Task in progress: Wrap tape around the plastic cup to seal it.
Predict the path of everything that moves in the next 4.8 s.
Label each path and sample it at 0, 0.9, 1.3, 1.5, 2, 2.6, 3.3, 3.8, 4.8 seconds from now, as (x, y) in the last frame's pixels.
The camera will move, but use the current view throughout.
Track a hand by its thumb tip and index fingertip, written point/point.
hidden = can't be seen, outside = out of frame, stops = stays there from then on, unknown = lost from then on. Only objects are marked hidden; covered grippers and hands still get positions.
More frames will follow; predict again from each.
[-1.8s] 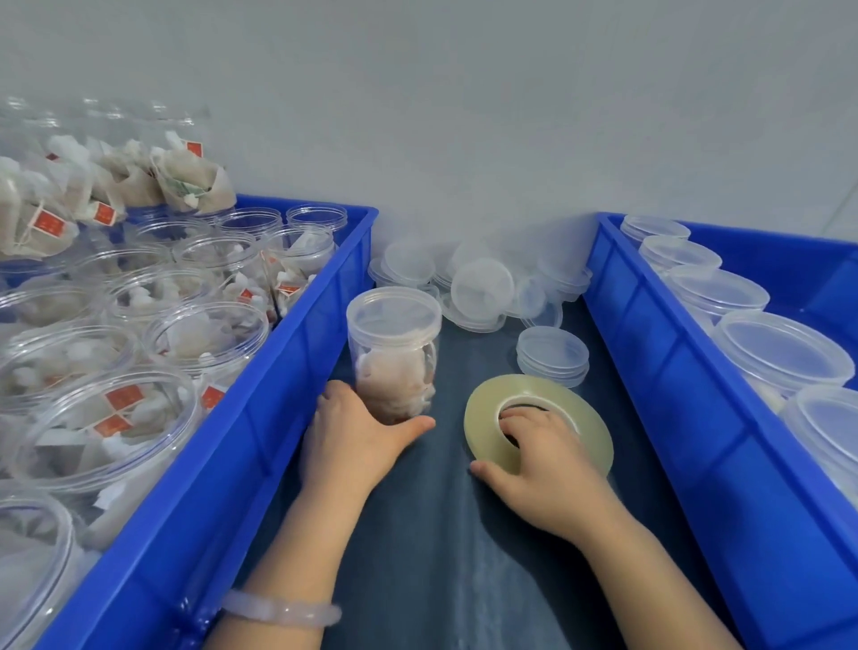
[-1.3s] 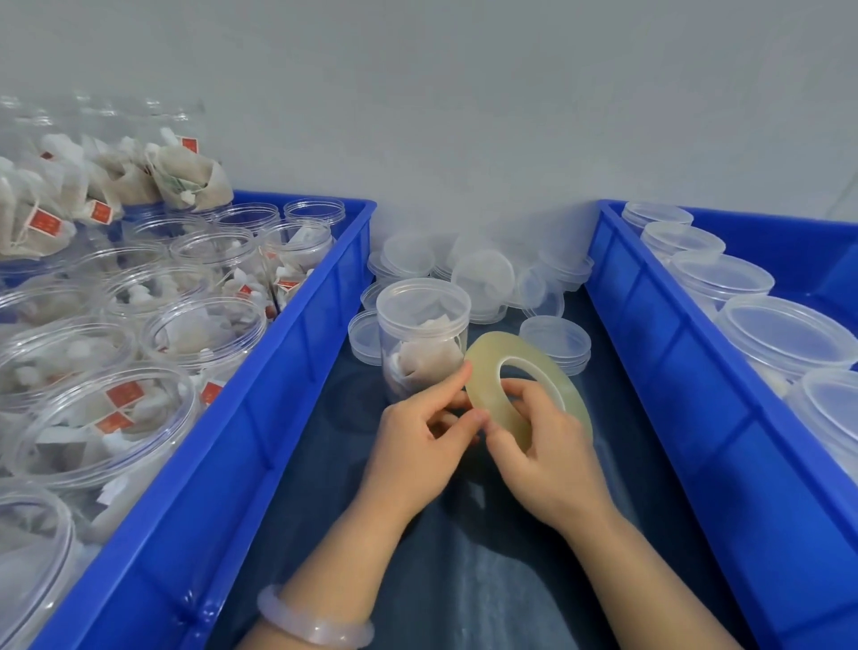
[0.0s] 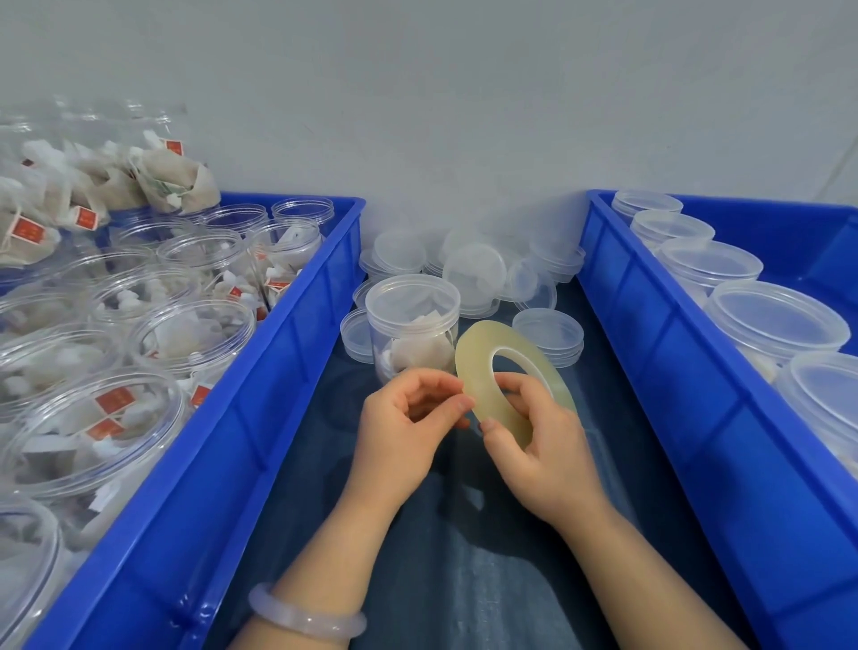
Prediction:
clear lidded plastic cup of tea bags: (413, 331) (413, 331) (413, 331) (413, 331) (413, 331) (413, 331) (413, 331) (422, 343) (422, 348)
yellowish roll of tape: (516, 389) (517, 386) (517, 386) (518, 386) (515, 385) (522, 382) (512, 359) (533, 320) (518, 332)
left hand: (468, 399)/(464, 386) (470, 396)/(472, 388) (469, 395)/(468, 378) (467, 397)/(468, 390) (466, 396)/(468, 379) (468, 403)/(462, 407) (452, 362)/(444, 365) (467, 360)/(425, 301) (472, 340)/(416, 304)
right hand: (482, 423)/(479, 383) (483, 422)/(479, 383) (482, 422)/(482, 383) (481, 423)/(480, 385) (479, 421)/(477, 382) (476, 412)/(485, 373) (486, 366)/(474, 366) (462, 335)/(456, 339) (453, 332)/(454, 337)

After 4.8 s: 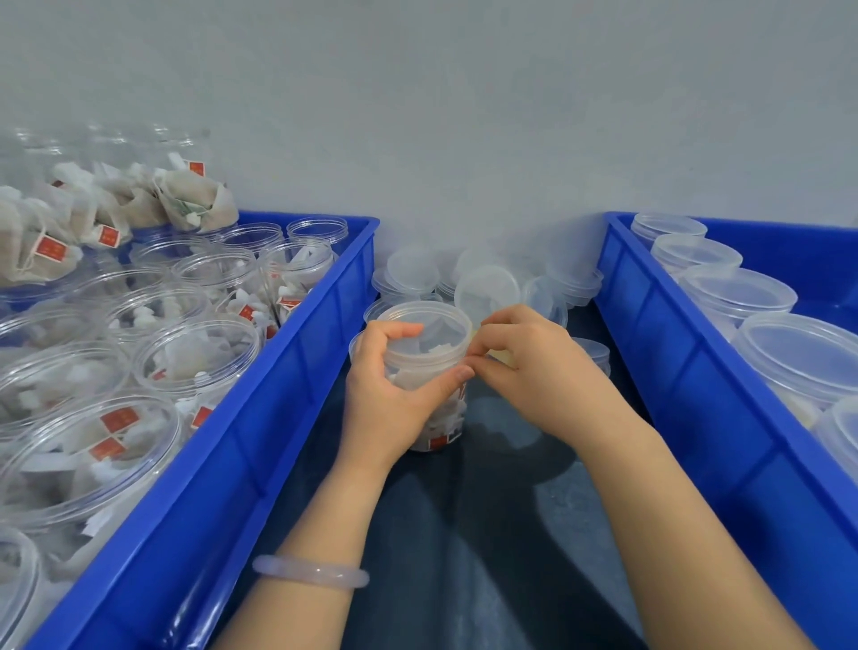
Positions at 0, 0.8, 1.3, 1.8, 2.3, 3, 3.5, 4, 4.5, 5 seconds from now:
clear lidded plastic cup of tea bags: (428, 377) (427, 379) (428, 379) (426, 393) (420, 423) (423, 444) (433, 424) (426, 421) (423, 433) (422, 426)
yellowish roll of tape: (530, 362) (527, 361) (525, 363) (550, 373) (561, 412) (555, 410) (553, 413) (543, 421) (557, 424) (549, 421)
left hand: (480, 370)/(424, 330) (477, 391)/(423, 332) (463, 390)/(421, 333) (472, 407)/(414, 349) (430, 413)/(400, 364) (424, 418)/(405, 367) (434, 372)/(396, 326) (425, 346)/(421, 335) (432, 354)/(433, 343) (464, 404)/(405, 308)
right hand: (461, 359)/(463, 364) (454, 380)/(457, 390) (455, 368)/(462, 377) (443, 391)/(477, 354) (452, 413)/(467, 388) (461, 408)/(455, 369) (452, 387)/(448, 360) (437, 416)/(429, 335) (465, 397)/(445, 354) (444, 380)/(446, 363)

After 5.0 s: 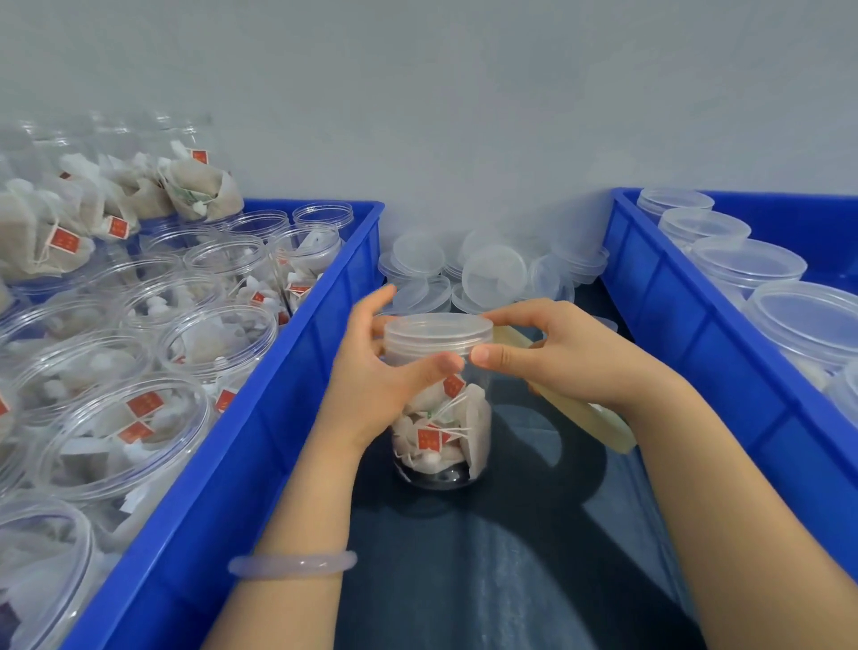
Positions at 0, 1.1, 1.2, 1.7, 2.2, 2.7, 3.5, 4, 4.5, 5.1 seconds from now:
clear lidded plastic cup of tea bags: (440, 399) (436, 413) (435, 415) (436, 395) (435, 407) (435, 412) (428, 417) (432, 421) (436, 398) (420, 400)
yellowish roll of tape: (563, 390) (559, 388) (550, 400) (548, 400) (564, 390) (548, 402) (557, 393) (554, 410) (557, 403) (532, 399)
left hand: (481, 376)/(417, 288) (450, 356)/(429, 332) (450, 363)/(430, 326) (481, 358)/(412, 283) (454, 359)/(426, 304) (455, 364)/(431, 297) (452, 367)/(425, 334) (453, 382)/(432, 341) (474, 356)/(413, 290) (440, 365)/(403, 307)
right hand: (460, 354)/(460, 338) (470, 368)/(459, 317) (476, 373)/(450, 323) (455, 354)/(440, 338) (466, 367)/(460, 316) (457, 366)/(446, 345) (466, 374)/(454, 318) (465, 386)/(446, 352) (456, 381)/(441, 341) (439, 370)/(440, 339)

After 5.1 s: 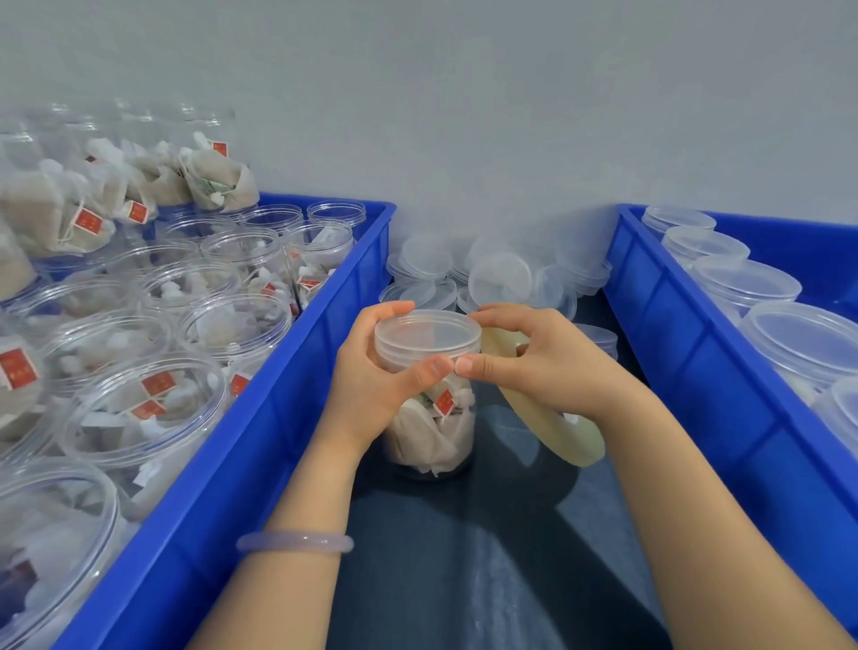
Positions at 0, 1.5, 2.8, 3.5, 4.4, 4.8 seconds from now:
clear lidded plastic cup of tea bags: (429, 394) (433, 388) (428, 369) (430, 362) (446, 380) (447, 379)
yellowish roll of tape: (540, 395) (544, 388) (561, 431) (565, 412) stops
left hand: (449, 362)/(416, 305) (467, 374)/(482, 326) (514, 323)/(477, 295) (387, 292)/(412, 281) (415, 246)/(450, 277) (422, 283)/(453, 285)
right hand: (449, 366)/(452, 336) (476, 373)/(476, 373) (473, 450)/(468, 437) (441, 375)/(453, 300) (488, 268)/(440, 307) (481, 282)/(445, 297)

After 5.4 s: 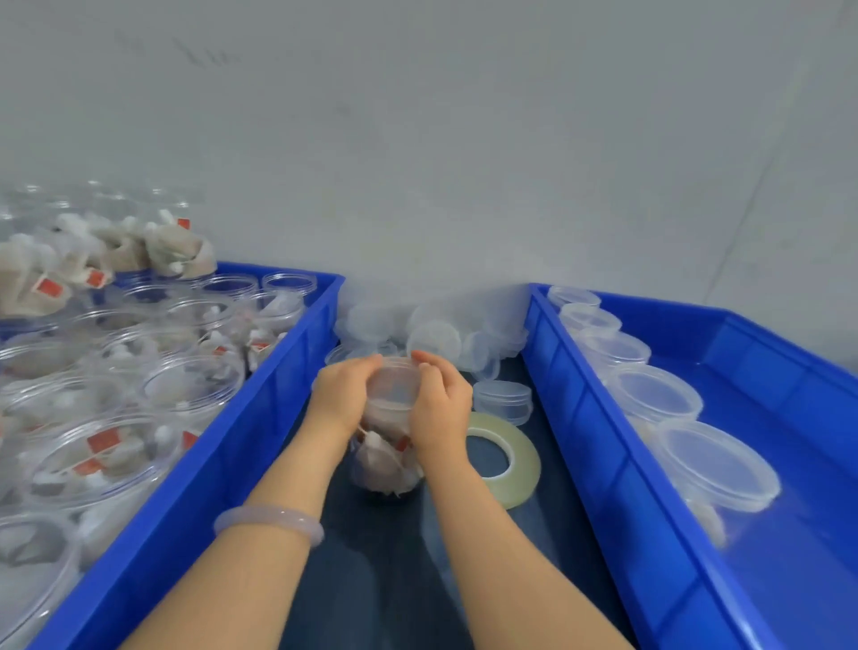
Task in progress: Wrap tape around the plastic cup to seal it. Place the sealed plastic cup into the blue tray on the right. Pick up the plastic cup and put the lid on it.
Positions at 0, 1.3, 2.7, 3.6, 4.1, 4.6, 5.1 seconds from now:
clear lidded plastic cup of tea bags: (390, 423) (832, 540) hidden hidden hidden hidden hidden
clear plastic cup of tea bags: (192, 406) (192, 406) (192, 406) (210, 299) (363, 434) (372, 431) (377, 430)
left hand: (376, 352)/(390, 366) (806, 449)/(845, 449) (355, 355)/(382, 324) (239, 253)/(211, 162) (355, 363)/(344, 352) (345, 365)/(361, 358) (335, 374)/(356, 356)
right hand: (424, 367)/(407, 348) outside/(834, 430) (330, 391)/(327, 325) (248, 273)/(231, 261) (372, 439)/(355, 419) (418, 371)/(436, 344) (433, 350)/(451, 333)

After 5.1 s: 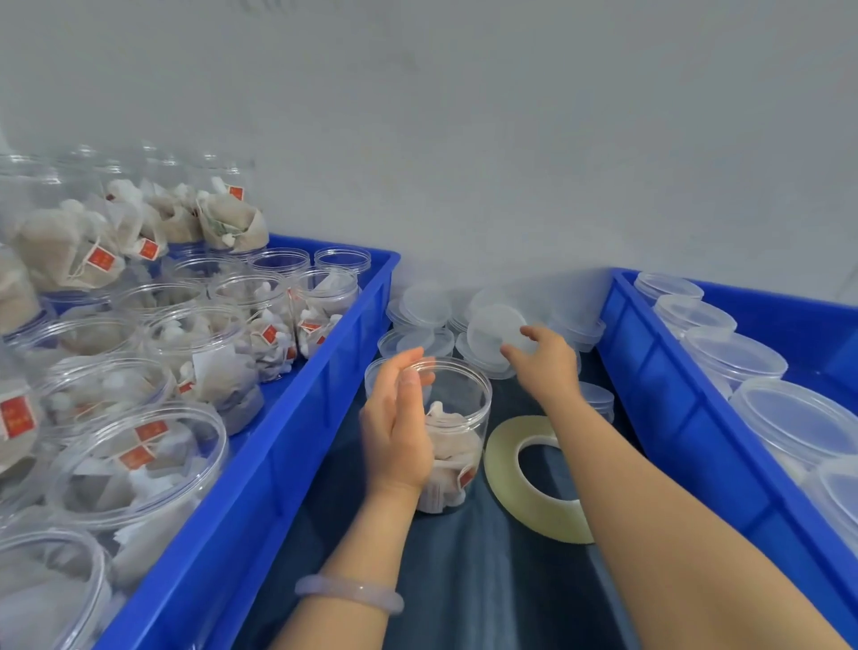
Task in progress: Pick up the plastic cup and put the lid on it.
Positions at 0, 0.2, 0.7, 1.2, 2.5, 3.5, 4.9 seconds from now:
translucent round plastic lid: (497, 332) (497, 332) (503, 302) (455, 375) (426, 375) (433, 390) (437, 393)
left hand: (403, 369)/(425, 348) (402, 370)/(422, 348) (397, 370)/(420, 350) (387, 364)/(421, 345) (380, 381)/(420, 390) (376, 378)/(420, 383) (374, 374)/(429, 392)
right hand: (504, 340)/(525, 322) (475, 367)/(500, 310) (496, 321)/(519, 295) (463, 411)/(467, 377) (388, 390)/(390, 359) (389, 409)/(389, 363) (410, 424)/(398, 368)

